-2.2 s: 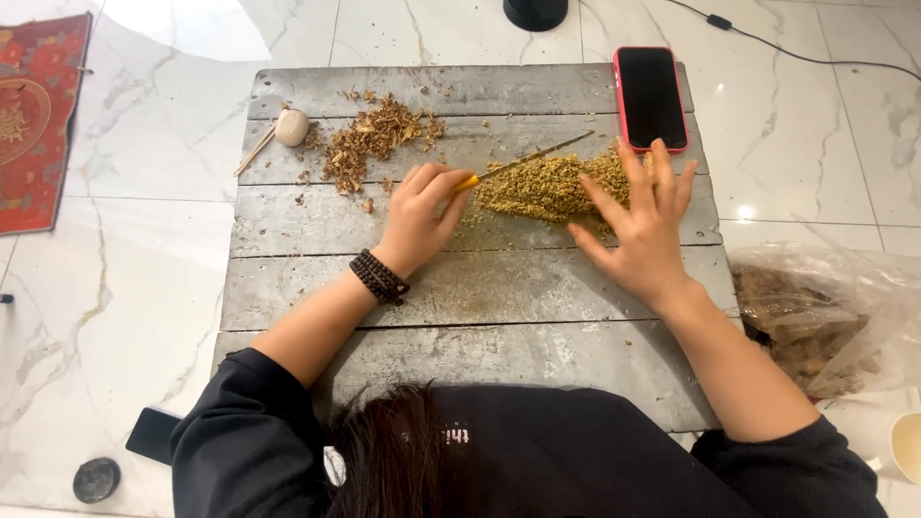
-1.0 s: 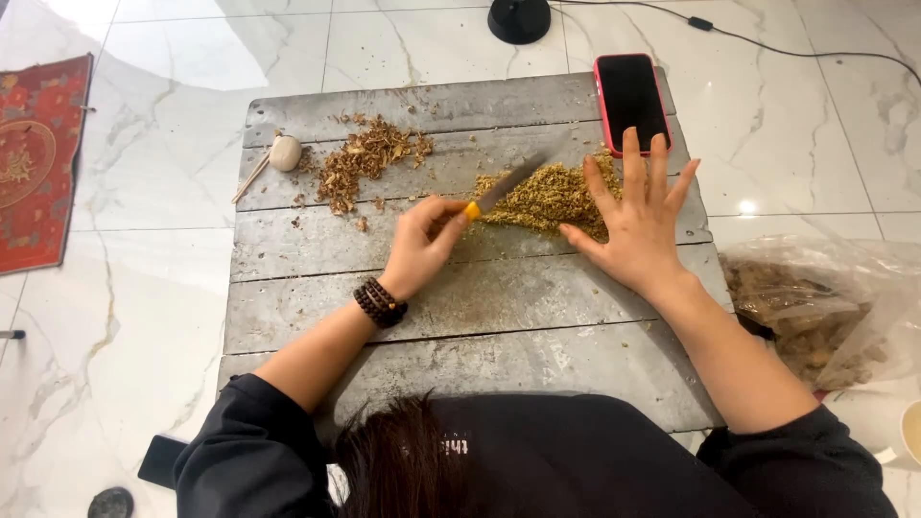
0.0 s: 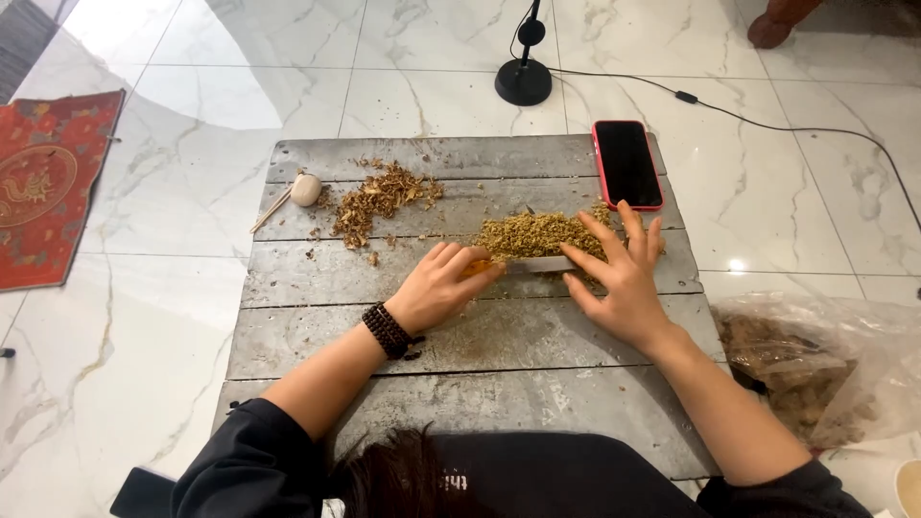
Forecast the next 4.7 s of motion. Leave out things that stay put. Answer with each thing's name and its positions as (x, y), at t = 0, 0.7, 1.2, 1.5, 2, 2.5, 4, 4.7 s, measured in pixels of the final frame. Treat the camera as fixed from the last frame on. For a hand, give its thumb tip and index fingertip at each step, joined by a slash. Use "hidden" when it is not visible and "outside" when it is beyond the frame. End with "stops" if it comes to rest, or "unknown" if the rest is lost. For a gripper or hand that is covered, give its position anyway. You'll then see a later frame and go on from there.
knife with yellow handle: (527, 265) (550, 207) (554, 207) (566, 212) (571, 222) (540, 202) (545, 218) (503, 190)
left hand: (481, 270)/(497, 265) (512, 244)/(525, 231) (534, 241)/(548, 235) (540, 250)/(552, 243) (538, 250)/(542, 234) (518, 234)/(520, 221) (528, 250)/(546, 248) (502, 215)/(521, 213)
right hand: (563, 274)/(560, 251) (563, 280)/(560, 249) (552, 299)/(562, 237) (546, 299)/(564, 233) (553, 291)/(551, 247) (552, 292)/(548, 242) (543, 309)/(551, 241) (565, 277)/(565, 224)

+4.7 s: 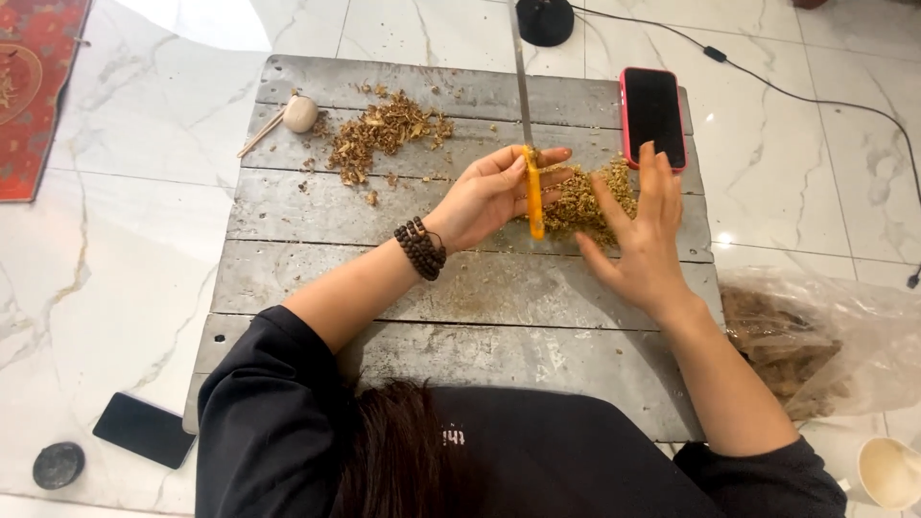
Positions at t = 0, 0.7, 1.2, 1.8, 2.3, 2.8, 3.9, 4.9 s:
knife with yellow handle: (527, 129) (542, 129) (518, 112) (545, 122) (531, 107) (522, 191) (521, 199) (528, 212)
left hand: (522, 158)/(543, 158) (527, 163)/(545, 167) (523, 152)/(540, 135) (529, 163)/(546, 151) (521, 144)/(536, 137) (478, 186)/(474, 179) (491, 188)/(497, 180) (485, 199)/(489, 192)
right hand: (579, 233)/(589, 175) (594, 216)/(602, 172) (564, 246)/(560, 196) (561, 250)/(538, 218) (563, 245)/(549, 208) (608, 203)/(609, 192) (594, 216)/(595, 209) (590, 232)/(600, 231)

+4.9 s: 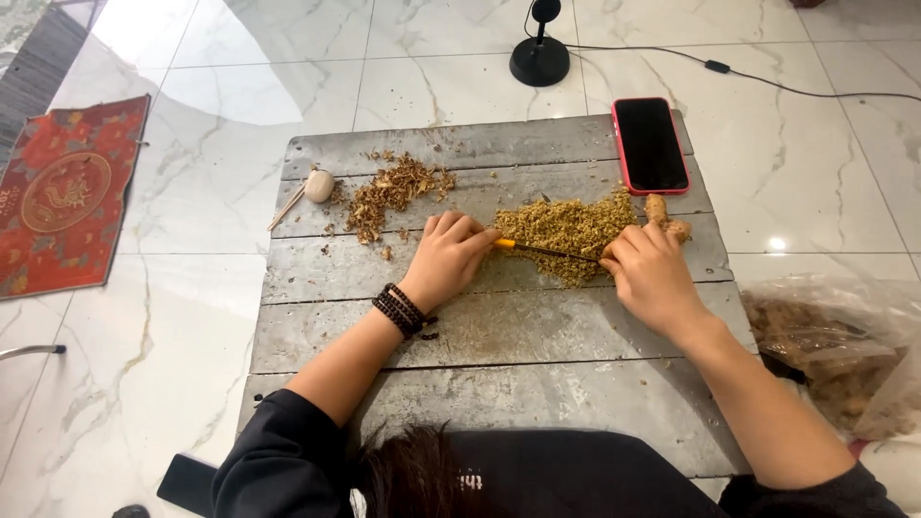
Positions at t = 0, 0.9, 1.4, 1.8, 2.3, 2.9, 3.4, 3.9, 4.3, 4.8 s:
left hand: (492, 242)/(495, 235) (489, 238)/(509, 233) (485, 230)/(506, 225) (490, 231)/(504, 231) (492, 228)/(508, 226) (493, 227)/(511, 226) (492, 230)/(508, 226) stops
right hand: (601, 261)/(612, 259) (606, 263)/(615, 259) (599, 253)/(611, 251) (601, 254)/(614, 252) (600, 257)/(611, 254) (598, 250)/(610, 250) (601, 251)/(611, 253) (599, 235)/(612, 215) (596, 238)/(627, 179) (591, 243)/(605, 203)

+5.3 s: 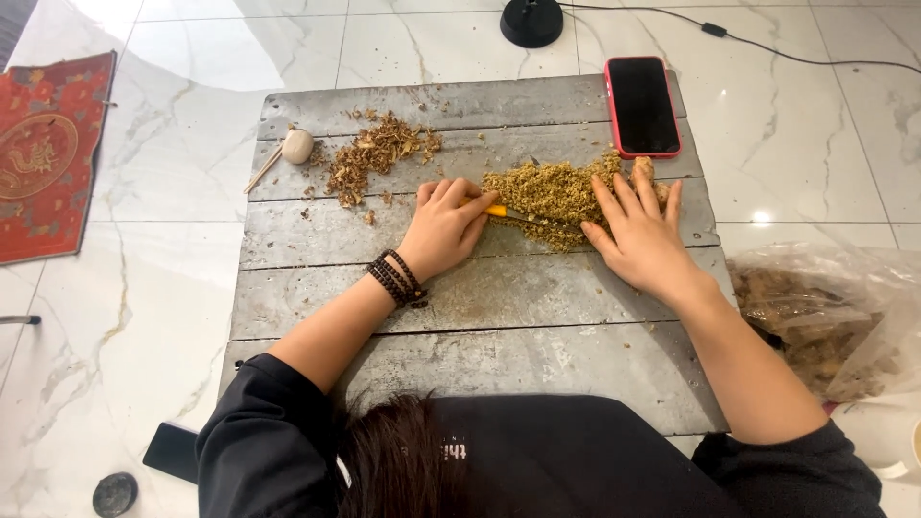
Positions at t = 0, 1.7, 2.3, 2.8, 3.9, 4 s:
left hand: (483, 218)/(492, 199) (484, 216)/(498, 194) (491, 202)/(491, 196) (485, 195)/(494, 196) (486, 202)/(500, 202) (491, 204)/(499, 202)

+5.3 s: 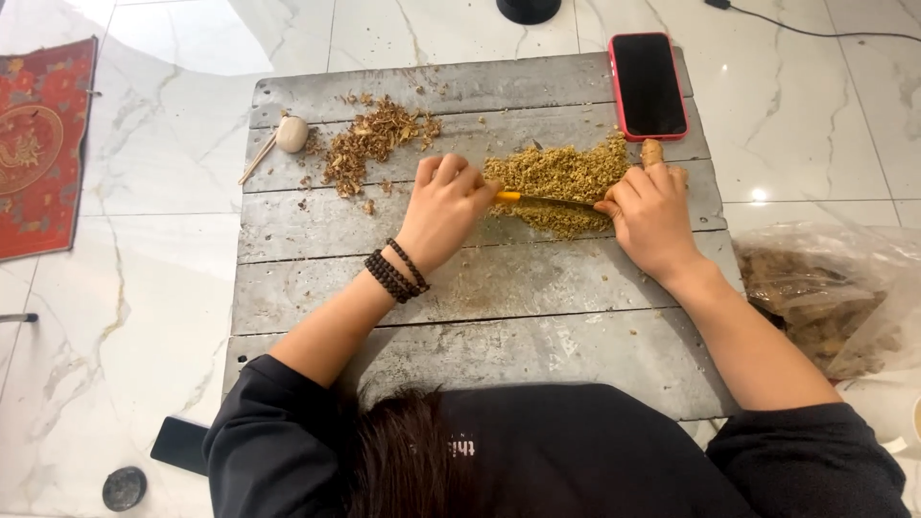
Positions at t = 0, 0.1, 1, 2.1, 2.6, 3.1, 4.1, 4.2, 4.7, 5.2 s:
right hand: (589, 199)/(612, 198) (589, 200)/(611, 199) (592, 198)/(614, 199) (588, 198)/(609, 200) (569, 170)/(583, 175) (511, 134)/(521, 123) (403, 84)/(420, 84) (405, 91)/(419, 88) (455, 113)/(415, 40) (449, 228)/(426, 133)

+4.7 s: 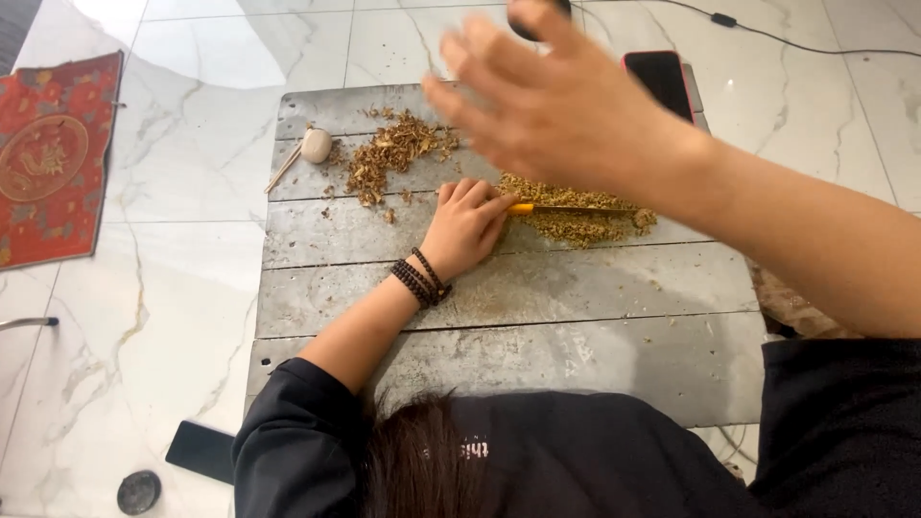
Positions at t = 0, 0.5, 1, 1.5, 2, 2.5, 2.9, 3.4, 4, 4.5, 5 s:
knife with yellow handle: (553, 209) (543, 212) (534, 216) (557, 215) (553, 213) (546, 213) (552, 212) (553, 212) (553, 208) stops
right hand: (482, 126)/(447, 58) (477, 235)/(457, 145) (496, 283)/(441, 207) (522, 272)/(518, 185) (453, 274)/(439, 258) (569, 202)/(570, 199) (605, 216)/(618, 215) (603, 211)/(618, 212) (612, 217)/(627, 217) (605, 219)/(622, 220) (603, 218)/(621, 216)

